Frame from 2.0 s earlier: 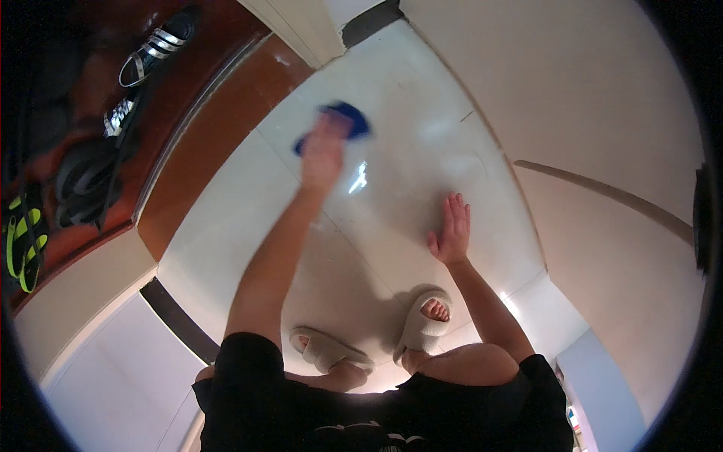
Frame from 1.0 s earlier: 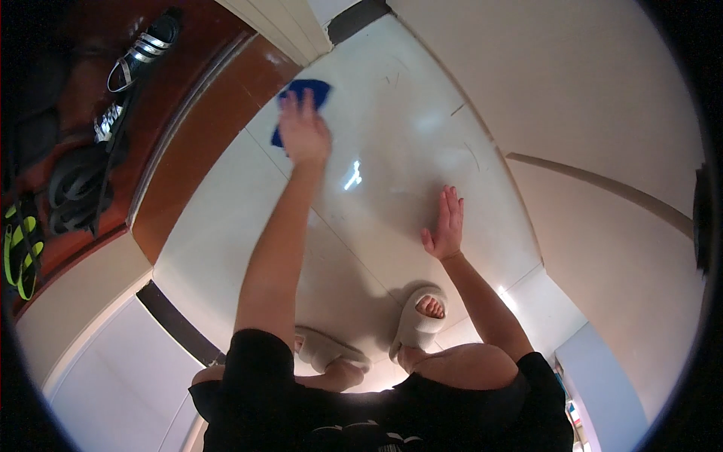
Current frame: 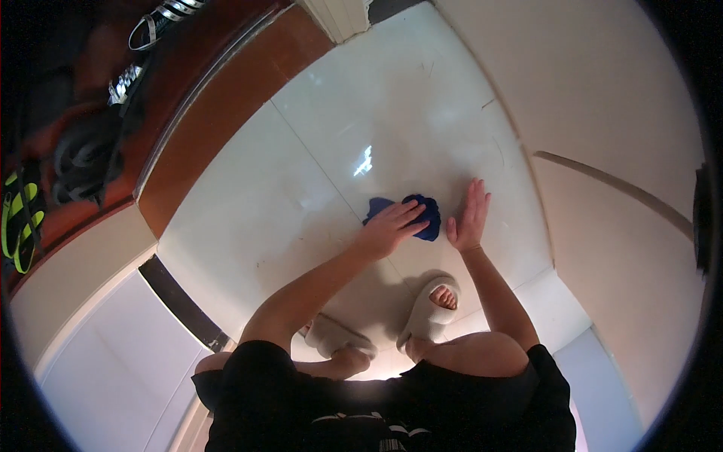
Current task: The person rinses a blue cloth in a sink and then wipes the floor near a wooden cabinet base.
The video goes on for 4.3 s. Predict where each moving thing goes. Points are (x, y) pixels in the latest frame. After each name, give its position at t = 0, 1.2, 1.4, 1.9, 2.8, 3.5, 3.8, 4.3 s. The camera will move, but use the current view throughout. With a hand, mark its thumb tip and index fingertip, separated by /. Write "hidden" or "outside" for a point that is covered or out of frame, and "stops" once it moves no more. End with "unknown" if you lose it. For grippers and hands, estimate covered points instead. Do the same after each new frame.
blue cloth: (404, 217) (266, 148) (391, 204) (304, 110) (373, 87) (356, 54) (377, 54) (405, 76)
left hand: (406, 226)/(422, 212) (279, 160)/(274, 138) (386, 214)/(398, 197) (319, 120)/(314, 96) (383, 101)/(384, 76) (365, 60)/(362, 38) (386, 62)/(388, 39) (409, 87)/(417, 68)

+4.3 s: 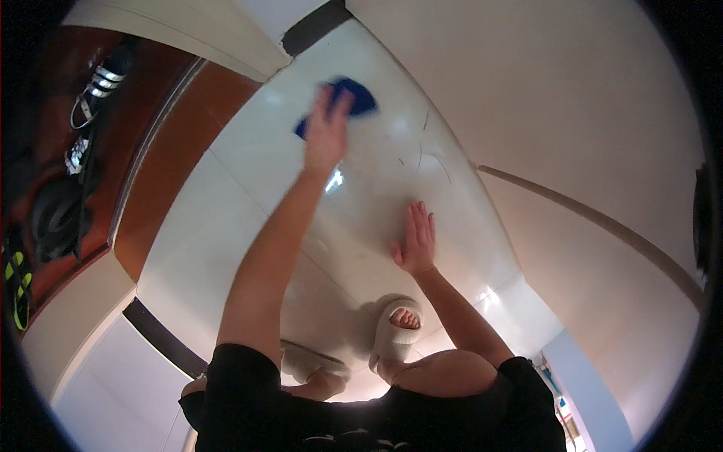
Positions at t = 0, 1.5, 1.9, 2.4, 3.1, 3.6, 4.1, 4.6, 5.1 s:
blue cloth: (337, 106) (313, 79) (413, 146) (268, 121) (206, 155) (296, 171) (180, 275) (245, 176) (225, 332)
left hand: (342, 117)/(347, 96) (327, 90)/(335, 63) (414, 159)/(433, 141) (283, 131)/(278, 103) (220, 156)/(207, 135) (300, 192)/(302, 163) (188, 265)/(170, 262) (256, 188)/(242, 164) (229, 336)/(211, 331)

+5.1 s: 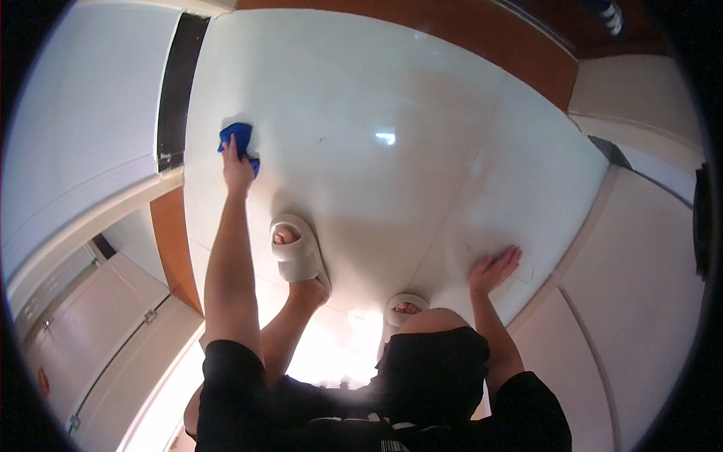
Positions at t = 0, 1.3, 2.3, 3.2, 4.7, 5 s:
blue cloth: (238, 147) (345, 177) (180, 242) (207, 219) (192, 198) (162, 207)
left hand: (238, 154)/(227, 131) (345, 193)/(347, 172) (175, 243)/(173, 234) (216, 229)/(204, 214) (199, 205)/(192, 193) (167, 210)/(158, 202)
right hand: (489, 252)/(512, 243) (498, 248)/(519, 239) (324, 237)/(326, 232) (304, 262)/(305, 245) stops

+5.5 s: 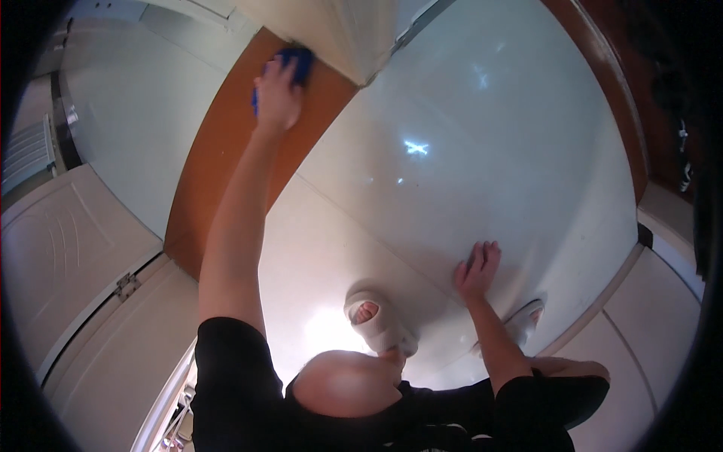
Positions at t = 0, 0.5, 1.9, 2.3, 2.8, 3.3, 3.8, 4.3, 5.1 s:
blue cloth: (285, 77) (173, 139) (374, 155) (457, 172) (457, 171) (370, 113) (440, 153) (302, 163) (407, 205)
left hand: (300, 87)/(296, 59) (190, 142)/(178, 126) (389, 171)/(379, 138) (456, 194)/(474, 166) (447, 193)/(473, 171) (369, 133)/(367, 103) (436, 174)/(449, 147) (311, 181)/(298, 155) (393, 222)/(416, 194)
right hand: (464, 262)/(479, 243) (462, 259)/(478, 240) (461, 258)/(477, 238) (488, 264)/(513, 260) (484, 265)/(510, 261) (487, 267)/(510, 262) (482, 265)/(507, 259) (482, 264)/(508, 258) (509, 322)/(526, 301)

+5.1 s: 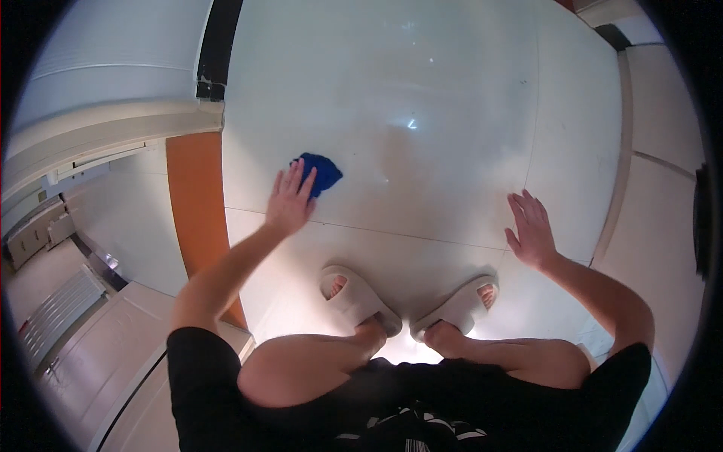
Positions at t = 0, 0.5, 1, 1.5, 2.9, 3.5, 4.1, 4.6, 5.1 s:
blue cloth: (313, 177) (284, 151) (441, 174) (306, 142) (456, 115) (360, 73) (300, 75) (276, 82) (259, 41)
left hand: (313, 197)/(312, 165) (297, 158)/(283, 135) (447, 188)/(438, 159) (319, 146)/(295, 132) (449, 131)/(455, 104) (374, 81)/(357, 60) (309, 81)/(286, 69) (289, 82)/(269, 72) (274, 36)/(254, 30)
right hand: (510, 230)/(512, 195) (510, 231)/(525, 210) (508, 204)/(525, 186) (501, 201)/(517, 184) (504, 205)/(520, 187) (498, 205)/(521, 186) (497, 206)/(519, 186) (474, 104)/(485, 77) (467, 65)/(492, 51)

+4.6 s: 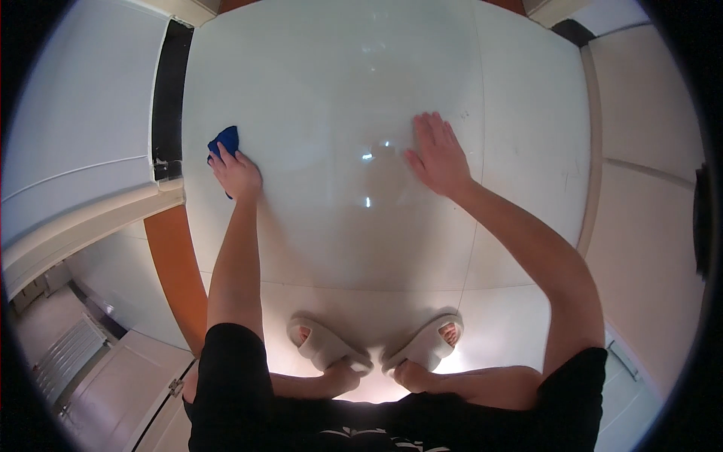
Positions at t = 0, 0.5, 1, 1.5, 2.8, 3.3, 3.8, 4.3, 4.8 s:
blue cloth: (225, 153) (206, 110) (387, 37) (206, 70) (292, 10) (404, 40) (365, 88) (347, 95) (397, 144)
left hand: (236, 151)/(217, 143) (218, 104)/(201, 99) (390, 47)/(388, 26) (221, 67)/(203, 64) (301, 13)/(292, 0) (414, 58)/(423, 40) (371, 103)/(375, 79) (355, 108)/(358, 84) (400, 162)/(408, 135)
right hand: (411, 151)/(421, 119) (404, 106)/(430, 84) (406, 114)/(432, 89) (406, 117)/(432, 94) (398, 114)/(424, 90) (398, 106)/(424, 84) (404, 100)/(427, 77) (523, 216)/(526, 219) (539, 222)/(551, 218)

